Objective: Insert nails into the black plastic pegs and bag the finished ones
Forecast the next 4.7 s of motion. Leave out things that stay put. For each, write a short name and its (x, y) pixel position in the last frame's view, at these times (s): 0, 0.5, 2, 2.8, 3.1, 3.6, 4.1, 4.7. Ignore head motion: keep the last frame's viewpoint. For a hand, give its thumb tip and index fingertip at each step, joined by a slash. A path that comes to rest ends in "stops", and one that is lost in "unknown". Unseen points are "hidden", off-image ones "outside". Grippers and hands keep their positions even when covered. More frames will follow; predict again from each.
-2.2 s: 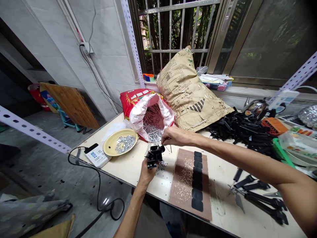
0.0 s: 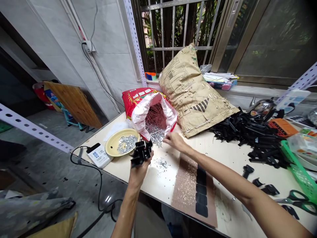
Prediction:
bunch of black plastic pegs: (142, 153) (143, 149) (137, 148) (151, 150) (141, 148) (135, 147) (143, 145) (153, 142)
metal nail: hidden hidden (164, 140) (148, 136) (150, 162) (145, 163) hidden hidden
left hand: (153, 154)/(150, 150) (152, 151)/(150, 150) (146, 152)/(142, 151) (157, 153)/(154, 148) (153, 151)/(150, 149) (148, 147)/(146, 147) unknown
right hand: (162, 139)/(164, 140) (168, 137)/(169, 138) (170, 145)/(169, 145) (147, 146)/(147, 142) (158, 133)/(158, 133) (169, 141)/(166, 139) (154, 133)/(152, 124) (159, 136)/(153, 141)

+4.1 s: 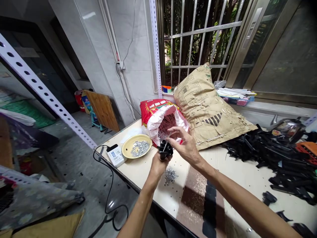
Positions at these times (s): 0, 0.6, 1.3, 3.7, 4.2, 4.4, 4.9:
bunch of black plastic pegs: (156, 149) (165, 148) (176, 138) (182, 138) (212, 151) (209, 154) (209, 154)
right hand: (168, 140)/(167, 132) (171, 143)/(165, 147) (176, 140)/(175, 135) (207, 141)/(205, 141) (226, 150)/(214, 146) (236, 152)/(235, 150) (218, 154)/(211, 155)

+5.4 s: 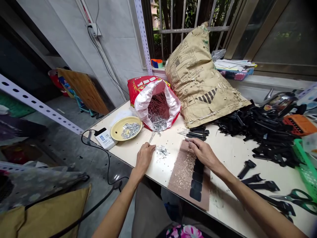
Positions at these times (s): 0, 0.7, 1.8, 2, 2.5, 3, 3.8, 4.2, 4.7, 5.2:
black plastic peg with nail: (194, 141) (187, 149) (204, 160) (208, 163) (226, 173) (230, 175) (229, 167) (226, 173) (262, 194) (262, 194)
left hand: (154, 148)/(157, 147) (166, 146)/(165, 146) (175, 147)/(175, 146) (180, 150)/(180, 147) (187, 167)/(189, 157) (187, 166)/(190, 157) (187, 166)/(188, 156) (186, 166)/(189, 156) (186, 168)/(189, 157) (156, 147)/(157, 145)
right hand: (190, 144)/(186, 142) (175, 148)/(172, 146) (183, 151)/(180, 151) (189, 153)/(186, 153) (207, 167)/(206, 171) (211, 167)/(210, 172) (221, 159)/(219, 160) (220, 173)/(217, 173) (200, 138)/(200, 139) (189, 135)/(187, 136)

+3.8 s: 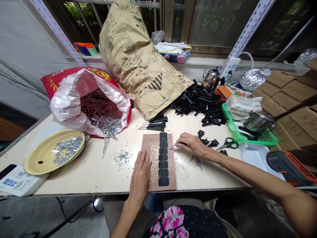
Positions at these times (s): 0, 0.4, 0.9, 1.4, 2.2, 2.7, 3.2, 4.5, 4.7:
black plastic peg with nail: (187, 145) (187, 152) (212, 154) stops
black plastic peg with nail: hidden hidden hidden (154, 127) (148, 147) (167, 148) (172, 147) (178, 150) (187, 139)
left hand: (151, 163)/(151, 152) (150, 164)/(151, 152) (150, 165)/(151, 153) (111, 160)/(113, 156) (119, 152)/(121, 153) (133, 149)/(134, 149) (138, 149)/(140, 148) (147, 147)/(149, 149) (147, 150)/(148, 145)
right hand: (178, 143)/(177, 144) (180, 155)/(179, 155) (157, 130)/(158, 131) (148, 130)/(148, 131) (136, 152)/(130, 151) (146, 149)/(145, 150) (149, 149)/(150, 150) (155, 148)/(155, 149) (166, 138)/(166, 139)

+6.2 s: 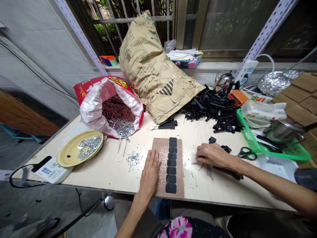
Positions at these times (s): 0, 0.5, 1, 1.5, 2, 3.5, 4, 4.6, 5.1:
black plastic peg with nail: (212, 159) (215, 158) (218, 156) (221, 155) stops
black plastic peg with nail: hidden (165, 123) (163, 120) (167, 146) (180, 151) (186, 149) (180, 152) (188, 157) (197, 161)
left hand: (159, 163)/(159, 151) (144, 161)/(145, 152) (131, 152)/(134, 152) (137, 149)/(137, 149) (149, 150)/(148, 149) (157, 150)/(156, 148) (159, 151)/(158, 148) (161, 152)/(160, 149) (160, 160)/(162, 151)
right hand: (196, 156)/(198, 159) (157, 126)/(158, 128) (156, 121)/(156, 121) (153, 148)/(147, 145) (159, 151)/(154, 148) (164, 150)/(164, 152) (163, 151)/(161, 152) (167, 152)/(165, 152) (177, 160)/(176, 164)

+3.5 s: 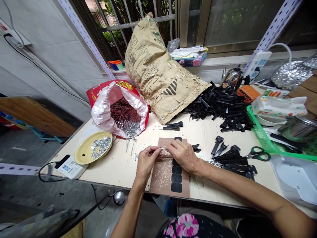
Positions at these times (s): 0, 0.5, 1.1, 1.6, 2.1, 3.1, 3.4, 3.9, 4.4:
black plastic peg with nail: (190, 149) (184, 152) (192, 156) (202, 161) (207, 158) (218, 154) stops
black plastic peg with nail: hidden hidden hidden hidden hidden (169, 129) (171, 129) (170, 127) (170, 151)
left hand: (161, 149)/(161, 147) (164, 150)/(163, 148) (165, 151)/(165, 148) (165, 160)/(167, 151) (165, 159)/(167, 151) (165, 160)/(166, 152) (135, 159)/(136, 154) (133, 155)/(136, 156) (144, 151)/(144, 151)
right hand: (169, 150)/(169, 151) (167, 151)/(166, 152) (172, 152)/(170, 151) (182, 160)/(181, 164) unknown

